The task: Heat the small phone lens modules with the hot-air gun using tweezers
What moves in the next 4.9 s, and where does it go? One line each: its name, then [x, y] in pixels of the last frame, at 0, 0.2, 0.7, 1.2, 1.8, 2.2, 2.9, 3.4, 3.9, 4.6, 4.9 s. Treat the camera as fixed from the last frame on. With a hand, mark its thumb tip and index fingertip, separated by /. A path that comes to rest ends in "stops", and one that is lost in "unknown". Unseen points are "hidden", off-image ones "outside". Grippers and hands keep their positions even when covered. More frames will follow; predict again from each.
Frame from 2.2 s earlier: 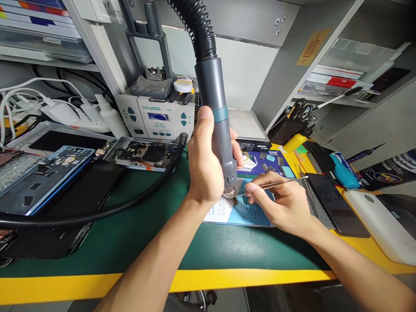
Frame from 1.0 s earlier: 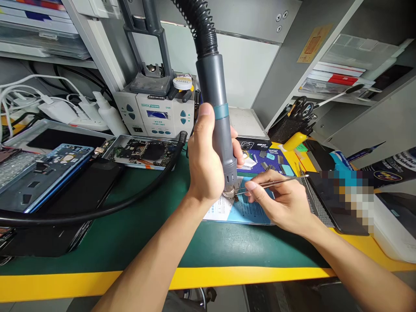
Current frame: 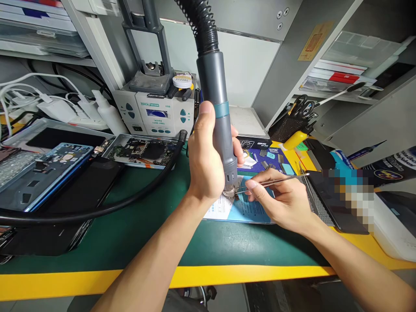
gray hot-air gun with black hose: [222, 122] [222, 122] [222, 122] [223, 122] [223, 122] [223, 122] [223, 122] [223, 122] [220, 121] [214, 116] [206, 115]
left hand: [207, 98]/[238, 136] [208, 97]/[237, 136] [205, 98]/[242, 135] [200, 95]/[242, 135] [193, 93]/[243, 136] [208, 98]/[238, 138] [206, 100]/[238, 139] [207, 100]/[243, 136] [201, 96]/[241, 135] [194, 93]/[231, 130] [186, 92]/[225, 128]
right hand: [248, 184]/[248, 192] [248, 184]/[248, 194] [248, 183]/[248, 193] [247, 184]/[246, 191] [247, 184]/[247, 194] [247, 184]/[247, 195] [246, 184]/[247, 194] [246, 184]/[247, 196] [247, 184]/[247, 190] [251, 177]/[253, 195] [245, 184]/[249, 202]

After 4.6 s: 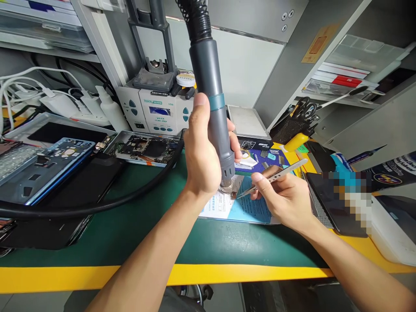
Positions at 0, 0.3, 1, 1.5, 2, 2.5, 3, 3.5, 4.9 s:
gray hot-air gun with black hose: [218, 114] [211, 113] [218, 131] [208, 135] [205, 141] [196, 141] [197, 140] [191, 138] [185, 134]
metal tweezers: [273, 179] [268, 182] [275, 172] [271, 179] [274, 173] [266, 181] [268, 178] stops
left hand: [200, 90]/[234, 129] [192, 89]/[229, 127] [191, 93]/[235, 132] [175, 97]/[227, 135] [170, 115]/[228, 147] [157, 122]/[216, 141] [164, 119]/[217, 143] [157, 120]/[214, 142] [151, 118]/[207, 137]
right hand: [252, 177]/[254, 195] [246, 183]/[249, 201] [261, 171]/[256, 183] [255, 177]/[253, 194] [255, 172]/[256, 185] [249, 178]/[252, 198] [253, 174]/[247, 194] [247, 177]/[245, 199] [249, 175]/[249, 192]

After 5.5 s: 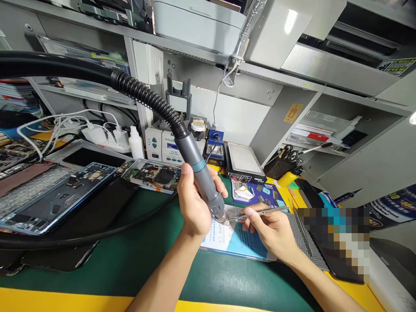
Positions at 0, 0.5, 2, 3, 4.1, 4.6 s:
gray hot-air gun with black hose: [202, 175] [203, 176] [210, 178] [211, 179] [213, 181] [210, 179]
left hand: [183, 163]/[215, 178] [183, 163]/[216, 179] [195, 168]/[223, 181] [194, 170]/[223, 184] [197, 174]/[227, 187] [195, 170]/[223, 183]

